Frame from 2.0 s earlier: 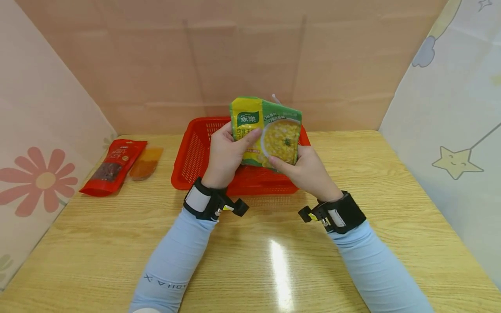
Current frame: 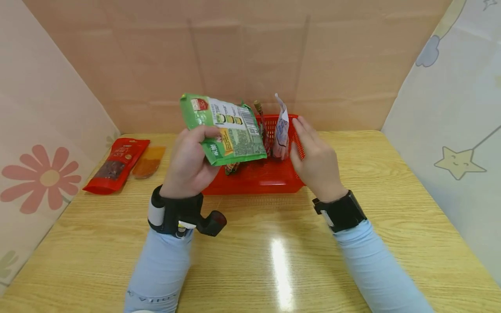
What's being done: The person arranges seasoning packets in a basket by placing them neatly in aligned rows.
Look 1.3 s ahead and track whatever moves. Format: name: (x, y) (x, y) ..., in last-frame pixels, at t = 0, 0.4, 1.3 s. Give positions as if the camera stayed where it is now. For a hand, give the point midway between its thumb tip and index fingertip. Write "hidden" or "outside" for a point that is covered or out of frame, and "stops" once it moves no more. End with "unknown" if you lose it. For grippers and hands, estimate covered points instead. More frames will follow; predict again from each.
green and yellow soup packet: (225, 130) (201, 124) (216, 146)
left hand: (218, 116) (194, 110) (221, 135)
right hand: (298, 132) (320, 137) (314, 146)

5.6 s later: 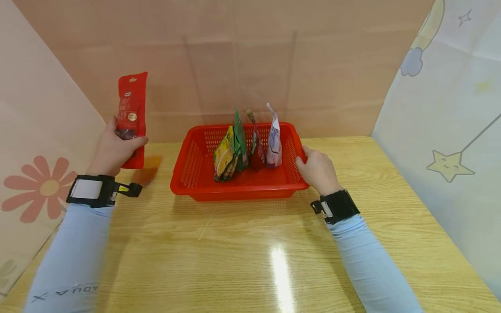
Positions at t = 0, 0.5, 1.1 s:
red dried chili packet: (132, 120) (178, 107) hidden
left hand: (136, 124) (191, 117) unknown

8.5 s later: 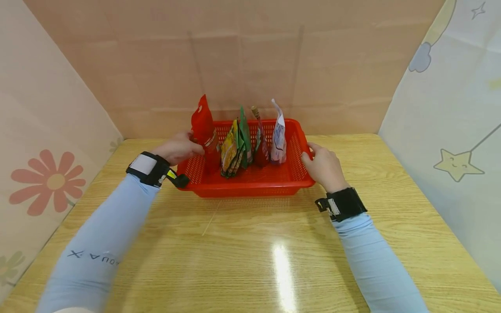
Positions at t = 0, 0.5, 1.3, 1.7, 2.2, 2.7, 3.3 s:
clear pouch of orange powder: (148, 162) (148, 162) (153, 163) (151, 164) (135, 151) (149, 135) hidden
left hand: (206, 142) (164, 130) (153, 172) (149, 172) (134, 155) (152, 135) unknown
right hand: (310, 149) (311, 149) (310, 148) (310, 149) (313, 145) (296, 140) unknown

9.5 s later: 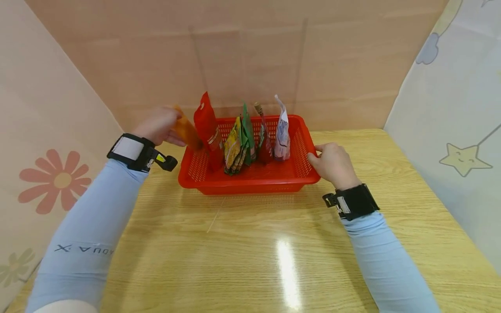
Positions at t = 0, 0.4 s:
clear pouch of orange powder: (186, 132) (195, 137)
left hand: (186, 116) (199, 125)

